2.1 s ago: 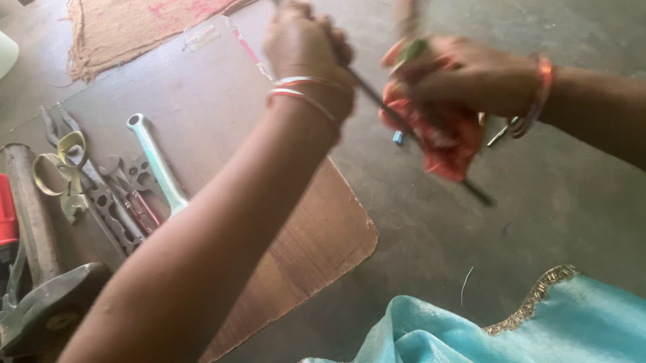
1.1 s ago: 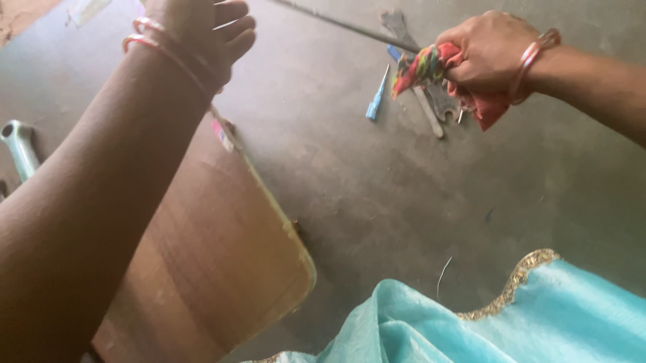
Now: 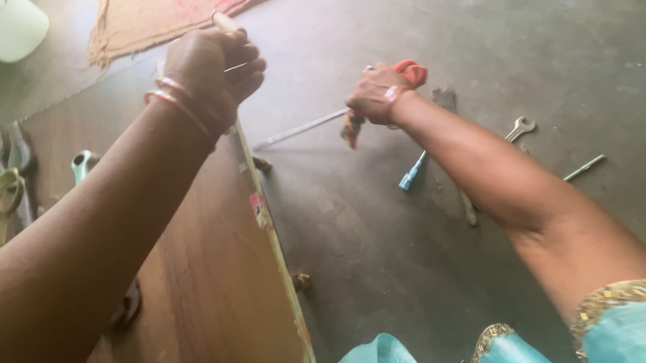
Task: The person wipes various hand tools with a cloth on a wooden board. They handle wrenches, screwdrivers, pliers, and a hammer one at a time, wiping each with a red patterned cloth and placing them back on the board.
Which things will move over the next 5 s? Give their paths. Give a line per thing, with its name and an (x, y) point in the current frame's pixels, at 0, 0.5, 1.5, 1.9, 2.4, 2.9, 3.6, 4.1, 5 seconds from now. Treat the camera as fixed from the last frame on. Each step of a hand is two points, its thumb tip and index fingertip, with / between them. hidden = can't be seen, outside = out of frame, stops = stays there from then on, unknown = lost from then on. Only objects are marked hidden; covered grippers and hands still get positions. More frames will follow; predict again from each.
red patterned cloth: (402, 79) (456, 87) (391, 297) (381, 354) (310, 337) (391, 305) (381, 308) outside outside
long metal rod: (328, 118) (444, 56) (391, 185) (328, 208) (109, 284) (69, 275) (81, 285) (93, 286) (52, 338)
left hand: (237, 34)/(245, 40) (267, 27)/(277, 30) (387, 137)/(394, 146) (263, 151)/(272, 148) (85, 240)/(107, 226) (27, 217)/(28, 215) (43, 241)/(16, 230) (65, 242)/(50, 227) (58, 250)/(41, 243)
right hand: (370, 108)/(367, 111) (465, 91)/(468, 81) (374, 268)/(363, 247) (361, 342)/(359, 334) (282, 330)/(285, 311) (372, 288)/(366, 256) (358, 296)/(360, 273) outside outside

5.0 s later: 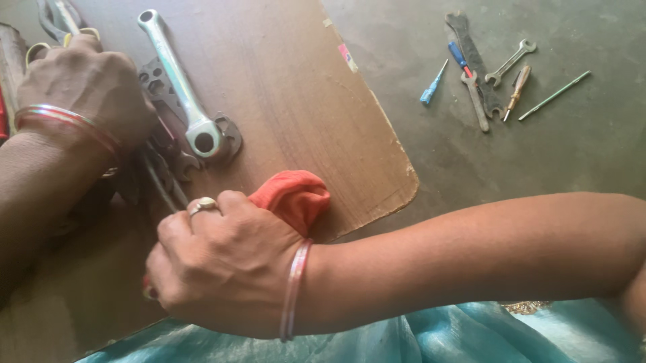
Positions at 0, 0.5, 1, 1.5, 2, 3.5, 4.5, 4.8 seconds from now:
red patterned cloth: (288, 202) (362, 219) (564, 143) (535, 132) (457, 199) (479, 183) (474, 227) (472, 231)
long metal rod: (149, 171) (136, 111) stops
amber tester screwdriver: (517, 92) (517, 92) (517, 92) (456, 137) (408, 173) (455, 163) (440, 164) (431, 150)
thin steel screwdriver shaft: (554, 96) (554, 96) (568, 99) (590, 90) stops
left hand: (138, 98)/(114, 91) (163, 90)/(140, 90) (546, 232)/(535, 210) (467, 207)/(468, 208) (411, 180)/(417, 185) (450, 161)/(458, 170) (432, 140)/(432, 142) (434, 140)/(439, 139)
right hand: (167, 278)/(194, 256) (358, 223)/(369, 203) (538, 132)/(531, 112) (485, 153)/(478, 148) (445, 219)/(439, 203) (485, 137)/(447, 154) (441, 194)/(442, 198) (441, 196)/(441, 203)

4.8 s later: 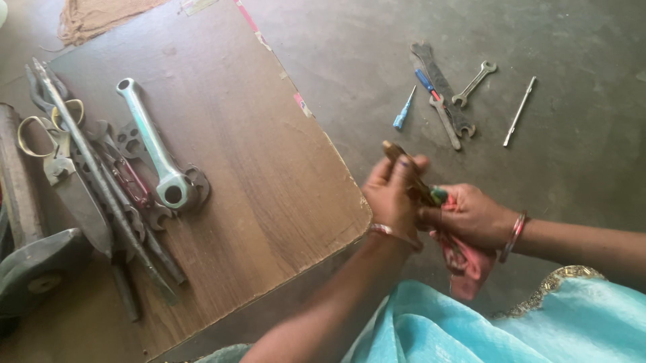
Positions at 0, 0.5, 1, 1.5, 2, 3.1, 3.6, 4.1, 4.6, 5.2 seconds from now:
red patterned cloth: (459, 247) (456, 239) (460, 166) (481, 167) (481, 138) (446, 204) stops
amber tester screwdriver: (409, 169) (403, 164) (413, 148) (443, 163) (445, 104) (406, 77) (284, 89) (153, 156) (148, 151) (146, 157)
left hand: (406, 161)/(412, 159) (410, 165)/(406, 157) (414, 157)/(417, 155) (443, 163)/(444, 165) (443, 119)/(435, 119) (419, 91)/(396, 82) (299, 104)/(266, 66) (143, 139)/(138, 126) (136, 142)/(119, 127) (151, 152)/(122, 131)
right hand: (421, 215)/(424, 221) (427, 201)/(430, 210) (443, 164)/(447, 129) (466, 172)/(429, 143) (478, 80)/(452, 98) (434, 145)/(414, 121) (309, 129)/(297, 112) (162, 169)/(168, 163) (160, 179)/(164, 163) (157, 173)/(152, 165)

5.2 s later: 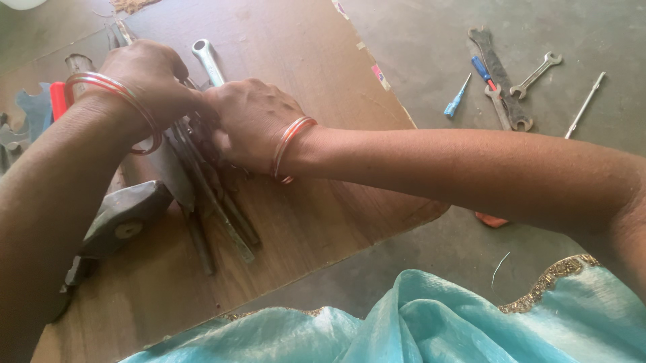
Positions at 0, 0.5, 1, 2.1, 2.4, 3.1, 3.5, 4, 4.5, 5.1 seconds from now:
red patterned cloth: (491, 219) (491, 219) (491, 219) (491, 219) (491, 219) (506, 211) (607, 41) outside outside hidden
large flat black wrench: (500, 79) (500, 79) (494, 80) (503, 85) (526, 88) (597, 49) (569, 68) (599, 87) stops
left hand: (208, 109)/(179, 85) (248, 95)/(246, 95) (572, 194)/(557, 162) (536, 169)/(526, 156) (511, 114)/(474, 111) (555, 56)/(560, 51) (527, 76)/(523, 66) (529, 62)/(554, 81) (531, 93)/(535, 88) (525, 100)/(524, 85)
right hand: (220, 128)/(215, 119) (417, 4)/(431, 25) (504, 118)/(520, 113) (485, 128)/(486, 129) (504, 163)/(489, 150) (494, 214)/(484, 189) (536, 66)/(543, 70) (546, 19)/(545, 41) (540, 6)/(538, 21) (544, 51)/(544, 42)

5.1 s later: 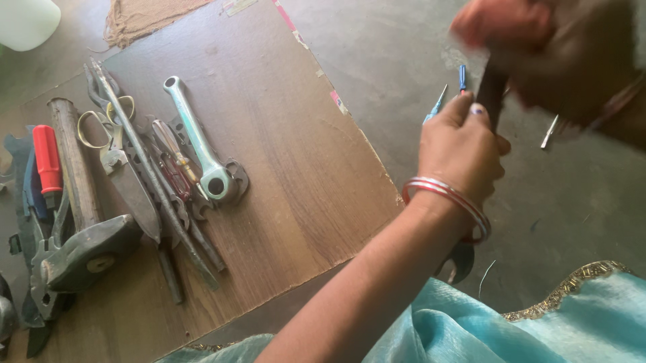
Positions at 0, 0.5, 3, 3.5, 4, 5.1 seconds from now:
red patterned cloth: (503, 25) (486, 44) (473, 165) (476, 173) (508, 201) (512, 207)
large flat black wrench: (487, 106) (475, 105) hidden (460, 97) (435, 116) (451, 109)
right hand: (466, 69)/(471, 59) (469, 42)/(465, 48) (458, 180)/(457, 167) (469, 183)/(450, 168) (484, 198)/(469, 196) (496, 204)/(477, 192)

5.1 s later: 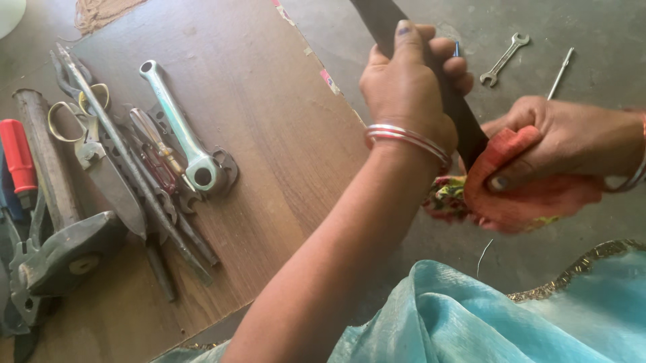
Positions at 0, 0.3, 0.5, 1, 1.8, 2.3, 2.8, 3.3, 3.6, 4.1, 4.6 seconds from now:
red patterned cloth: (510, 192) (511, 200) (510, 200) (525, 71) (491, 49) (521, 8) (491, 28) (557, 19) (498, 45) (522, 72) (517, 130)
large flat black wrench: (444, 91) (448, 93) (453, 103) (444, 113) (481, 155) (484, 133) (476, 130) (477, 129) (492, 124) (449, 88) (482, 109)
left hand: (408, 28)/(428, 38) (414, 20)/(433, 31) (427, 10)/(445, 26) (430, 49)/(449, 64) (464, 67)/(504, 110) (466, 92)/(505, 113) (480, 103)/(469, 95) (471, 107)/(473, 88) (475, 111)/(478, 67) (442, 89)/(445, 43) (489, 16)/(480, 26)
right hand: (492, 190)/(473, 177) (496, 199)/(489, 192) (506, 209)/(513, 203) (481, 86)/(484, 58) (484, 61)/(492, 50) (492, 29)/(499, 37) (480, 39)/(481, 49) (489, 30)/(483, 43) (471, 67)/(463, 79) (462, 64)/(446, 82) (471, 106)/(477, 109)

